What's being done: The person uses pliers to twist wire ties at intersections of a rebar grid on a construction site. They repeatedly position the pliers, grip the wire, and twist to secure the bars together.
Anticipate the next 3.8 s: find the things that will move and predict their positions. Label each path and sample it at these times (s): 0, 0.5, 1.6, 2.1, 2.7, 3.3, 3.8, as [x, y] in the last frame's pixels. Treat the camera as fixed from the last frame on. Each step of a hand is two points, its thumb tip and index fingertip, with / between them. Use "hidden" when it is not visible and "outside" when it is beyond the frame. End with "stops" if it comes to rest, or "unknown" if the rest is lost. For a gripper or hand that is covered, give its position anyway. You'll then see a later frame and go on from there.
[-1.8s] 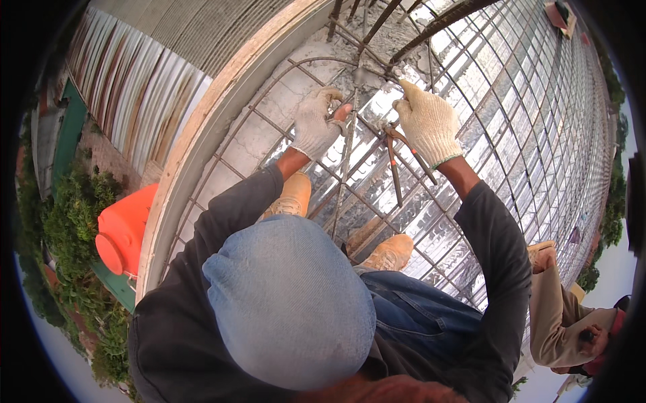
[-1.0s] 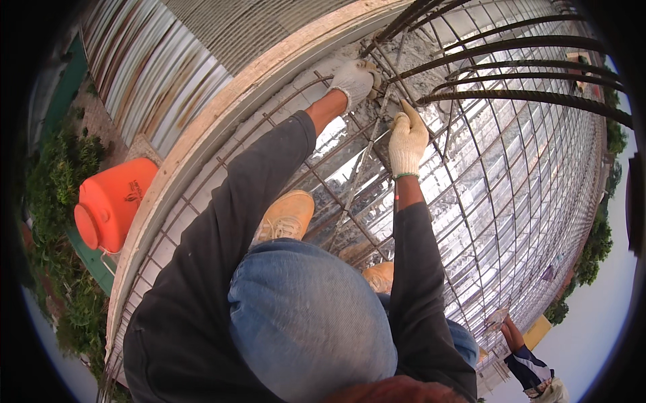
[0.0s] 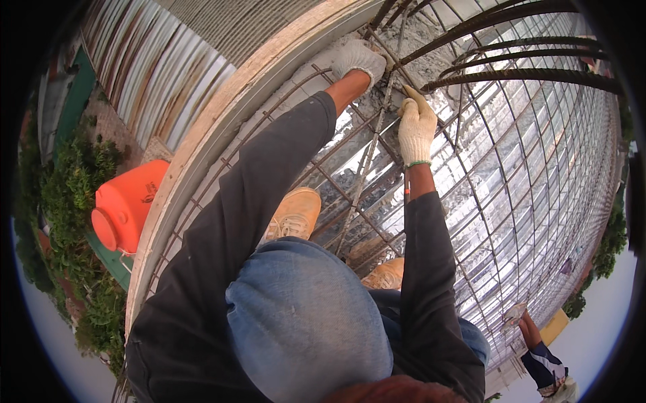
rusty tying pliers with orange-banded black handles: [407, 185] [427, 180] [427, 180] [426, 178] [423, 174] [405, 205] [412, 178]
left hand: [378, 55]/[367, 59] [384, 69]/[380, 68] [374, 74]/[378, 74] [373, 68]/[372, 69] [375, 65]/[371, 57] [372, 80]/[369, 72] [361, 83]/[357, 70]
right hand: [410, 101]/[404, 90] [392, 93]/[392, 79] [385, 91]/[394, 82] [379, 90]/[396, 74] [366, 100]/[384, 76] [370, 123]/[386, 104] [410, 215]/[434, 179]

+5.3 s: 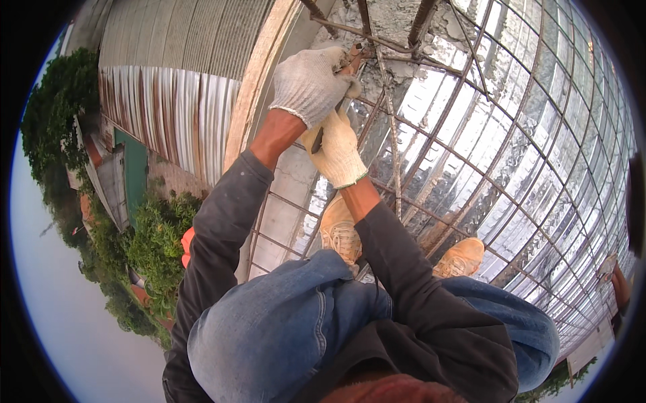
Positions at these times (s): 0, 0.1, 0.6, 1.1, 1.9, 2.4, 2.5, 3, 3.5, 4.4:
rusty tying pliers with orange-banded black handles: [349, 69] [351, 64] [352, 64] [353, 64] [339, 78] [343, 70] [348, 68] [357, 61] stops
left hand: [352, 75]/[338, 64] [352, 70]/[339, 60] [354, 66]/[335, 54] [358, 87]/[357, 95] [368, 85]/[357, 92] [348, 94]/[341, 92] [350, 93]/[339, 83] [378, 80]/[338, 64] [368, 85]/[336, 68] [361, 88]/[357, 98]
right hand: [304, 124]/[314, 100] [312, 111]/[315, 92] [322, 97]/[316, 88] [304, 118]/[302, 113] [307, 120]/[294, 110] [277, 140]/[308, 117] [287, 121]/[322, 107] [303, 116]/[303, 118] [323, 96]/[308, 104] [311, 119]/[308, 120]

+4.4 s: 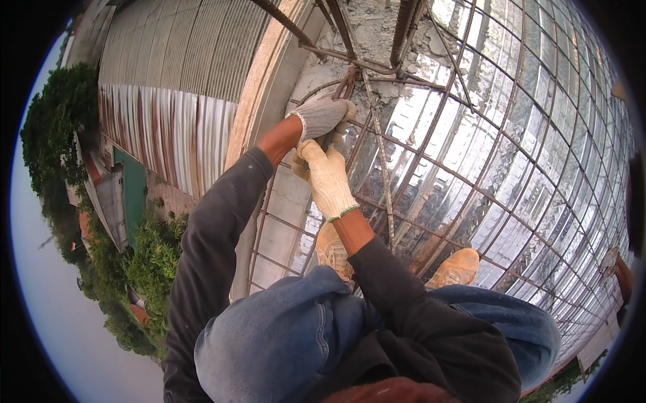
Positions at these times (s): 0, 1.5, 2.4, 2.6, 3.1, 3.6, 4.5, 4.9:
rusty tying pliers with orange-banded black handles: [343, 89] [334, 96] [341, 115] [342, 115] [347, 105] [335, 117] [455, 193] [459, 190]
left hand: [349, 114]/[346, 123] [342, 103]/[315, 89] [338, 88]/[323, 77] [340, 88]/[331, 82] [341, 90]/[335, 83] [319, 100]/[316, 95] [323, 124]/[324, 126] [329, 126]/[327, 115]
right hand: [302, 146]/[300, 147] [294, 145]/[286, 138] [311, 140]/[306, 146] [317, 136]/[309, 138] [327, 120]/[320, 137] [316, 145]/[319, 134] [479, 226]/[463, 186] [481, 219]/[463, 187]

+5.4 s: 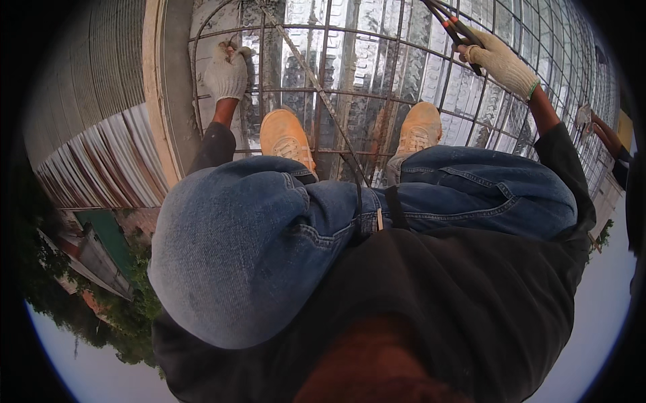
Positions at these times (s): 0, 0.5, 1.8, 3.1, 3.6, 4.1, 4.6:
rusty tying pliers with orange-banded black handles: [451, 25] [491, 125] hidden [604, 85] [584, 86] [480, 81] [461, 93]
left hand: [235, 48]/[233, 47] [228, 56]/[231, 52] [220, 62]/[218, 54] outside [384, 23]/[385, 20] [393, 35]/[391, 28] [394, 37]/[392, 30]
right hand: [466, 51]/[457, 37] [490, 141]/[488, 127] [506, 119]/[499, 96] [577, 79]/[568, 65] [557, 103]/[548, 97] [466, 89]/[463, 88] [446, 101]/[445, 99]

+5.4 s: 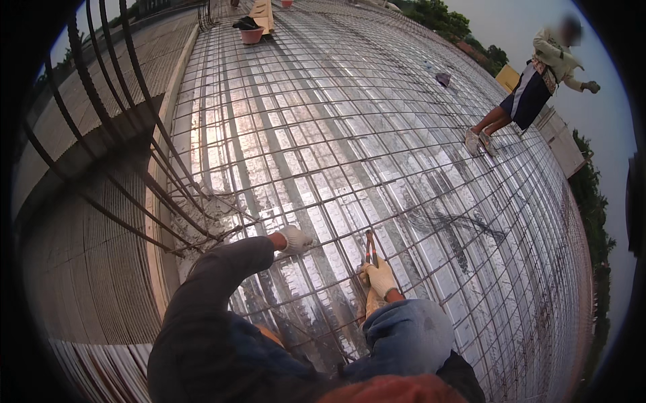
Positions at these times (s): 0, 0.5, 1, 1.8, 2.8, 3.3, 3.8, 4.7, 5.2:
left hand: [306, 249]/[302, 246] [301, 249]/[297, 244] [304, 250]/[302, 245] [306, 252]/[303, 246] [300, 250]/[297, 245] [297, 248]/[294, 243] [290, 240]/[287, 237] [294, 244]/[291, 240] [295, 246]/[291, 241]

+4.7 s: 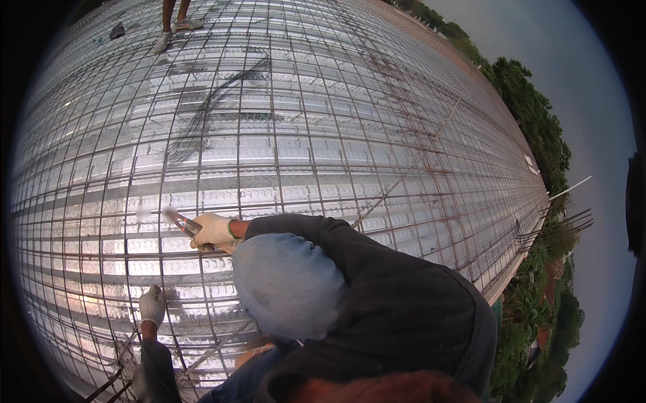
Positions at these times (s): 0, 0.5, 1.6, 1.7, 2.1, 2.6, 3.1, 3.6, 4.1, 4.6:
left hand: [162, 292]/[159, 292] [164, 292]/[159, 292] [153, 295]/[152, 296] [154, 295]/[152, 297] [156, 293]/[154, 294] [161, 292]/[158, 294] [167, 292]/[162, 293] [171, 287]/[165, 286] stops

